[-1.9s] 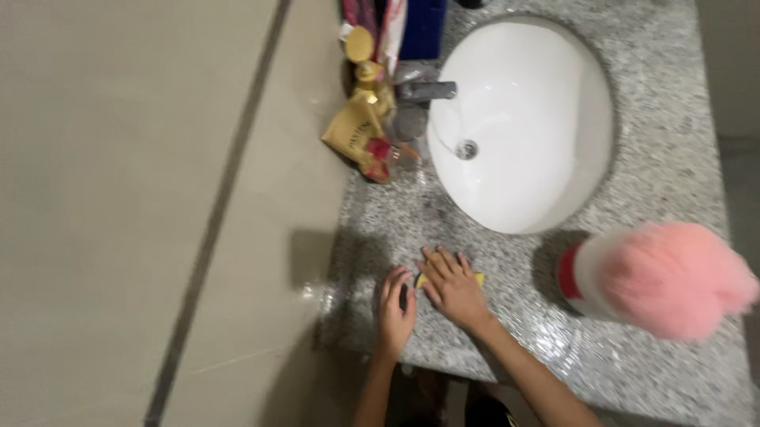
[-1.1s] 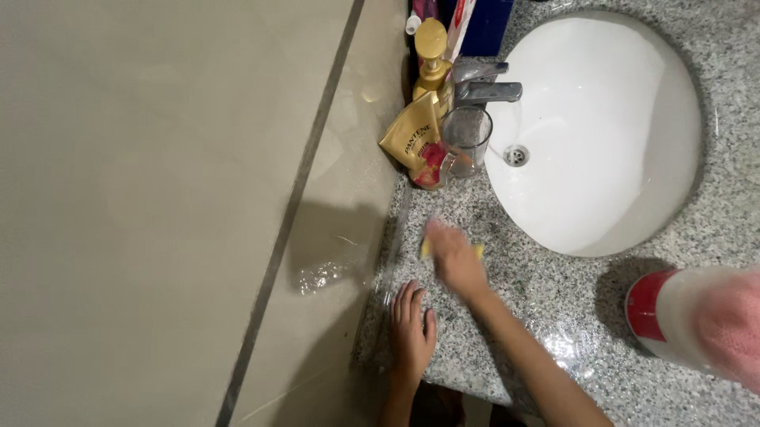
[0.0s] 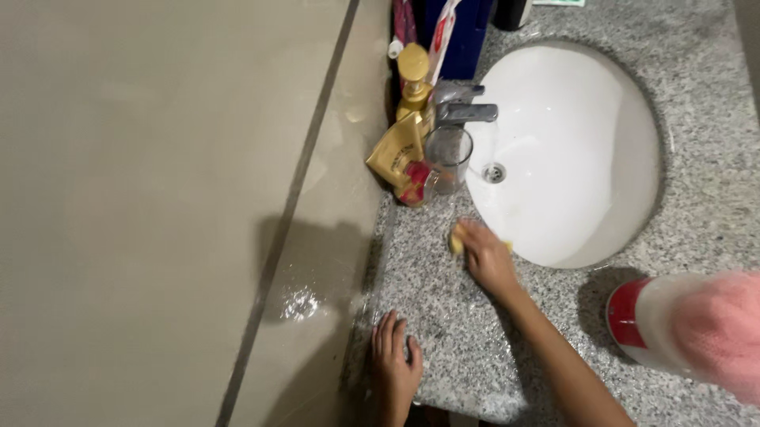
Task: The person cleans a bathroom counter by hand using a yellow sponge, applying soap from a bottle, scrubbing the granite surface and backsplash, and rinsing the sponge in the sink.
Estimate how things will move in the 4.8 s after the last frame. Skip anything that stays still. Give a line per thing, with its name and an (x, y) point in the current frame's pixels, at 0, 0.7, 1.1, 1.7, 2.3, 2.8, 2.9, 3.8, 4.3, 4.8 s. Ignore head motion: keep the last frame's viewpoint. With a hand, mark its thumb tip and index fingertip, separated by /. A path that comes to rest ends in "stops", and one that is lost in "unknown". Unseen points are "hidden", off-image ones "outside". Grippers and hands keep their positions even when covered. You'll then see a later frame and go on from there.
yellow sponge: (473, 242) (428, 273) (422, 264) (464, 217) (431, 296) (389, 278) (388, 272) (370, 321) (353, 353) (402, 244)
left hand: (409, 338)/(403, 322) (415, 336)/(411, 328) (412, 338)/(410, 332) (412, 339)/(411, 335) (403, 337)/(402, 334) (401, 351)/(400, 344) (399, 354)/(398, 348) (394, 384)/(386, 376) (381, 401)/(376, 391) (391, 402)/(393, 400)
right hand: (466, 244)/(452, 238) (424, 259)/(411, 261) (422, 256)/(404, 253) (462, 219)/(455, 197) (435, 287)/(413, 282) (397, 285)/(389, 271) (400, 272)/(396, 262) (376, 323)/(374, 301) (368, 362)/(350, 353) (397, 262)/(387, 258)

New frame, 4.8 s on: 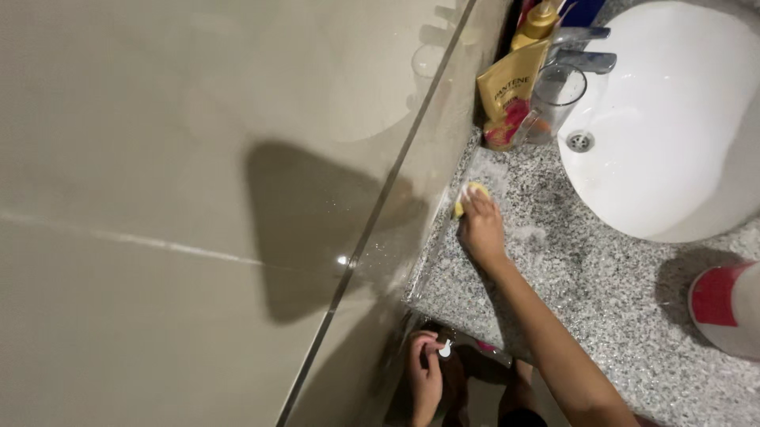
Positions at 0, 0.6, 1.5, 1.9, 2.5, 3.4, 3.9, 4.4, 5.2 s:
yellow sponge: (471, 199) (426, 266) (570, 267) (507, 283) (577, 285) (530, 323) (550, 387) (575, 381) outside
left hand: (429, 347)/(431, 345) (415, 349)/(418, 345) (451, 315)/(450, 297) (465, 300)/(446, 268) (451, 291)/(448, 267) (445, 336)/(445, 316) (452, 381)/(454, 368) (451, 372)/(457, 364) (655, 410)/(666, 358)
right hand: (463, 217)/(452, 211) (433, 281)/(420, 280) (548, 280)/(545, 257) (499, 286)/(483, 274) (555, 288)/(543, 283) (461, 316)/(460, 294) (521, 367)/(488, 349) (545, 375)/(525, 350) outside

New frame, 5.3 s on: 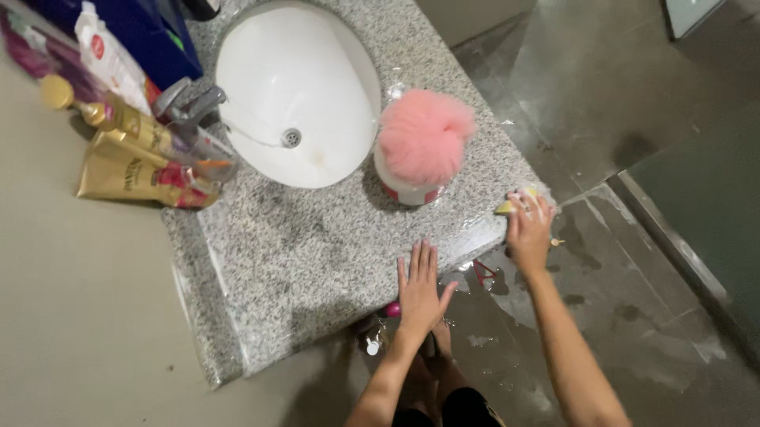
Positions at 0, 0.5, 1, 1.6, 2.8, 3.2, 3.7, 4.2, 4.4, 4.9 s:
yellow sponge: (517, 203) (465, 224) (262, 194) (249, 218) (487, 142) (472, 150) (472, 150) (368, 160) (334, 194) (376, 173)
red and white tub: (410, 185) (410, 185) (410, 185) (410, 185) (390, 174) (338, 219) (267, 239) stops
pink bath pouf: (425, 136) (425, 136) (425, 136) (425, 136) (427, 142) (368, 188) (213, 235) stops
left hand: (450, 281)/(427, 247) (369, 293)/(341, 277) (296, 260)/(271, 251) (294, 279)/(270, 266) (381, 193)/(374, 175) (332, 247)/(330, 229) (326, 270)/(299, 271) (375, 234)/(357, 217) (353, 249)/(334, 239) (389, 249)/(366, 232)
right hand: (509, 212)/(509, 199) (453, 253)/(450, 239) (291, 225)/(282, 208) (298, 255)/(290, 243) (461, 186)/(466, 161) (373, 213)/(368, 190) (449, 206)/(449, 180) (382, 207)/(374, 188) (357, 228)/(353, 218) (408, 209)/(395, 192)

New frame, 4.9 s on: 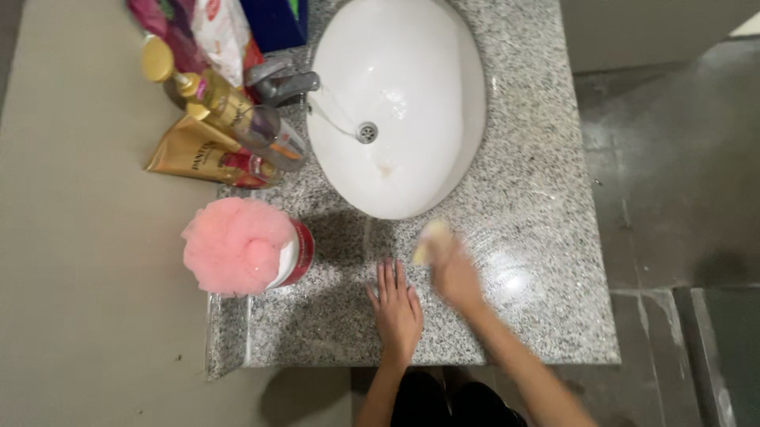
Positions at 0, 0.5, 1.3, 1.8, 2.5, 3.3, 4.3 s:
yellow sponge: (431, 242) (511, 265) (615, 224) (526, 131) (390, 232) (648, 229) (647, 86)
left hand: (411, 290)/(396, 262) (461, 297)/(451, 262) (528, 250)/(504, 225) (489, 250)/(461, 235) (430, 284)/(396, 276) (554, 259)/(526, 232) (542, 161)/(506, 155)
right hand: (447, 259)/(442, 237) (503, 291)/(494, 264) (555, 243)/(533, 230) (491, 156)/(475, 152) (390, 250)/(371, 231) (580, 249)/(551, 239) (553, 156)/(534, 145)

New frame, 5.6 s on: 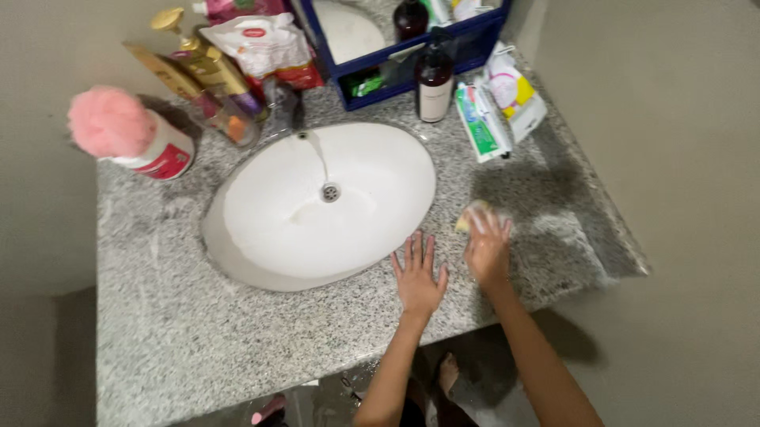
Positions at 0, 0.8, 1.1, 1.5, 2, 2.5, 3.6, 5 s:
yellow sponge: (474, 217) (402, 273) (292, 295) (265, 225) (268, 248) (308, 293) (284, 250) (283, 296)
left hand: (442, 265)/(427, 236) (323, 302)/(318, 296) (267, 300)/(251, 284) (251, 277)/(233, 259) (243, 269)/(231, 256) (266, 281)/(255, 270) (288, 287)/(278, 280) (253, 317)/(227, 318)
right hand: (469, 239)/(464, 212) (398, 280)/(402, 269) (287, 305)/(295, 292) (259, 208)/(281, 214) (260, 246)/(280, 235) (309, 292)/(300, 290) (298, 250)/(281, 240) (283, 303)/(282, 296)

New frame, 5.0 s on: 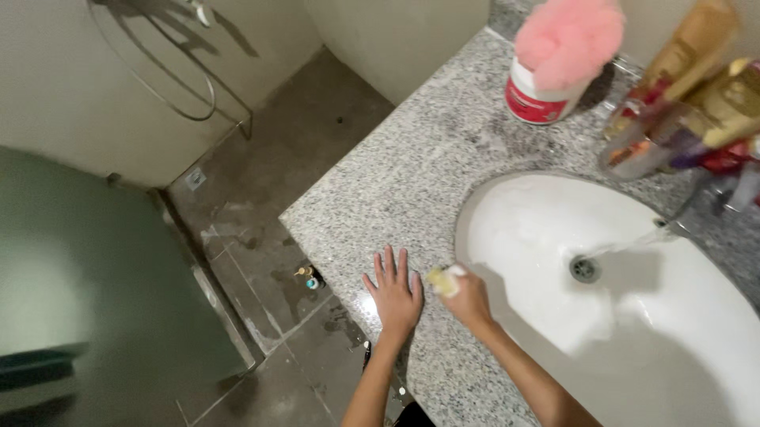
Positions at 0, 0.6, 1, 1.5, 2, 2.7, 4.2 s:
yellow sponge: (444, 280) (393, 266) (416, 180) (413, 165) (401, 144) (482, 281) (635, 232)
left hand: (417, 276)/(403, 250) (358, 235)/(346, 212) (370, 222)/(361, 196) (379, 200)/(370, 173) (384, 188)/(372, 161) (452, 250)/(450, 218) (623, 233)/(627, 216)
right hand: (439, 286)/(443, 278) (382, 285)/(388, 265) (412, 198)/(414, 191) (410, 182)/(413, 176) (403, 159)/(406, 148) (486, 288)/(493, 277) (628, 242)/(629, 224)

